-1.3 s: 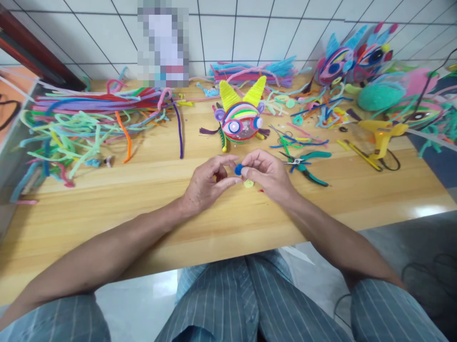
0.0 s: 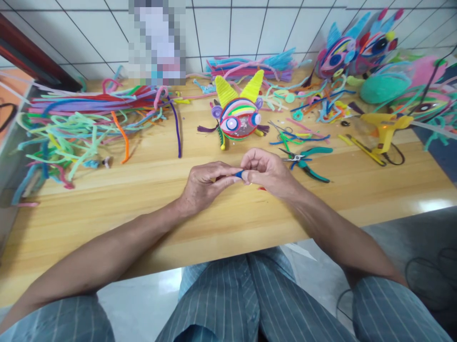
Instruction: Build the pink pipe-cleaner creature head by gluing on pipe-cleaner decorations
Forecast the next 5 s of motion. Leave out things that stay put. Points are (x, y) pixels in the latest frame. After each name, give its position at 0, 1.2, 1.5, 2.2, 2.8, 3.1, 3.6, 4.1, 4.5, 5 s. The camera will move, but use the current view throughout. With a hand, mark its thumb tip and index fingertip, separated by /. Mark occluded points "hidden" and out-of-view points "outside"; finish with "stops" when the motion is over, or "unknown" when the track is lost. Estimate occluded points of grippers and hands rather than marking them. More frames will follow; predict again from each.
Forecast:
blue pipe-cleaner coil: (239, 174) (239, 168) (238, 169) (241, 164) (241, 167) (241, 161) (238, 168) (238, 168) (245, 162) (245, 162)
left hand: (243, 182)/(244, 175) (244, 173)/(234, 170) (239, 168)/(232, 171) (239, 163)/(234, 171) (241, 167)/(233, 174) (236, 166)/(230, 161) (236, 173)/(236, 170) (239, 173)/(232, 171) (223, 166)/(226, 171) (231, 169)/(237, 162)
right hand: (239, 177)/(244, 168) (237, 173)/(238, 169) (239, 172)/(232, 169) (241, 166)/(235, 162) (239, 171)/(233, 169) (238, 169)/(242, 158) (237, 175)/(240, 163) (240, 172)/(238, 164) (257, 157)/(250, 156) (251, 163)/(249, 162)

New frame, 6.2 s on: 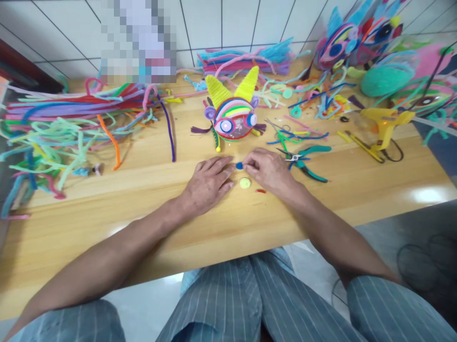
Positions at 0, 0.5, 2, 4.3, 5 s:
blue pipe-cleaner coil: (239, 165) (239, 166) (369, 173) (236, 176) (226, 168)
left hand: (231, 181)/(234, 170) (233, 185)/(236, 167) (236, 189)/(238, 182) (234, 177)/(235, 175) (225, 171)/(227, 166)
right hand: (248, 165)/(246, 170) (247, 165)/(245, 170) (394, 135)/(394, 133) (368, 138)/(377, 138) (364, 149)/(367, 141)

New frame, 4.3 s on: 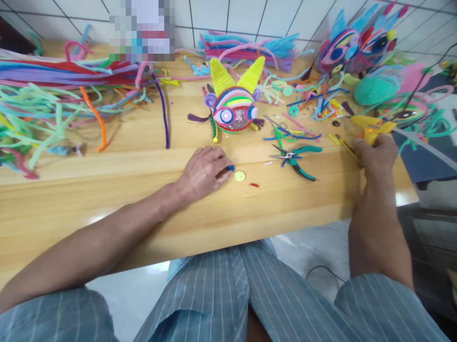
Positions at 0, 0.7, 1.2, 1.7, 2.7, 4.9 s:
blue pipe-cleaner coil: (231, 168) (221, 159) stops
yellow hot glue gun: (373, 128) (374, 132) (287, 168) (281, 167) (283, 160) (277, 166)
left hand: (229, 169)/(230, 167) (220, 163)/(223, 158) (233, 181)/(227, 168) (238, 178)/(235, 179) (231, 176)/(230, 177) (231, 182)/(229, 179)
right hand: (354, 143)/(362, 144) (351, 152)/(355, 145) (284, 184)/(286, 184) (279, 180)/(278, 180) (280, 173)/(276, 172) (275, 178)/(278, 180)

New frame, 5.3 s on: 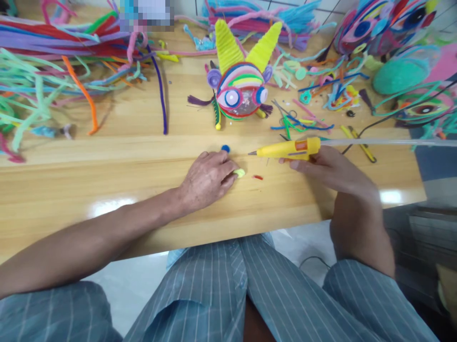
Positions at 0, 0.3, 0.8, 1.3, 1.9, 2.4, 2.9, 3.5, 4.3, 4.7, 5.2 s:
pale yellow pipe-cleaner coil: (239, 173) (241, 173) (241, 168) (243, 165) (244, 168) (239, 167) (243, 164) (241, 165) (238, 160) (241, 164) (242, 163)
yellow hot glue gun: (291, 149) (359, 117) (357, 122) (359, 126) stops
left hand: (233, 173)/(234, 171) (238, 174)/(236, 178) (239, 170)/(236, 173) (247, 171)/(242, 169) (249, 172)/(239, 171) (246, 170)/(239, 168) (246, 172)/(240, 165) (246, 174)/(236, 173) (242, 159)/(236, 161) (244, 168)/(240, 166) (245, 169)/(238, 168)
right hand: (288, 160)/(285, 157) (338, 134)/(336, 136) (344, 132)/(345, 131) (277, 174)/(277, 167) (241, 167)/(250, 169) (243, 167)/(247, 174) (245, 165)/(248, 171) (245, 167)/(245, 177) (239, 166)/(245, 163) (239, 167)/(245, 168) (244, 165)/(244, 168)

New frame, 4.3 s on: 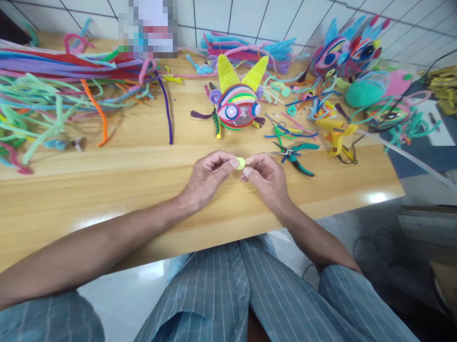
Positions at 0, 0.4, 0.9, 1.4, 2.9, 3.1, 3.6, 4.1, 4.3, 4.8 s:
pale yellow pipe-cleaner coil: (240, 163) (243, 167) (244, 167) (243, 167) (244, 172) (244, 173) (244, 172) (243, 170) (242, 169) (236, 174)
left hand: (244, 162)/(237, 165) (246, 170)/(242, 169) (247, 171)/(240, 171) (247, 166)/(238, 168) (249, 176)/(242, 177) (249, 177)/(242, 178) (243, 173)/(243, 173) (243, 175)/(243, 179) (243, 173)/(242, 178) (231, 174)/(230, 165)
right hand: (241, 169)/(246, 167) (241, 170)/(246, 171) (245, 168)/(245, 171) (241, 171)/(245, 165) (244, 174)/(244, 168) (245, 175)/(244, 171) (243, 168)/(248, 172) (245, 166)/(247, 172) (244, 167)/(247, 173) (239, 170)/(239, 173)

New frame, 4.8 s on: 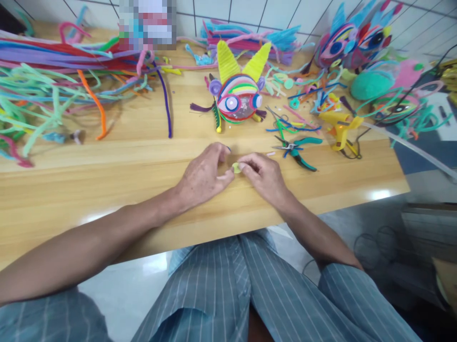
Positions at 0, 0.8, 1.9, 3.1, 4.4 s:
pale yellow pipe-cleaner coil: (236, 168) (229, 163) (231, 161) stops
yellow hot glue gun: (341, 124) (341, 124) (364, 121) (267, 154) (265, 153)
left hand: (231, 168)/(229, 159) (228, 167)/(230, 162) (231, 184)/(236, 164) (232, 184)/(237, 166) (232, 185)/(234, 167)
right hand: (239, 164)/(239, 168) (343, 155)/(358, 149) (337, 131)/(333, 131) (265, 161)/(268, 169) (263, 160)/(268, 168)

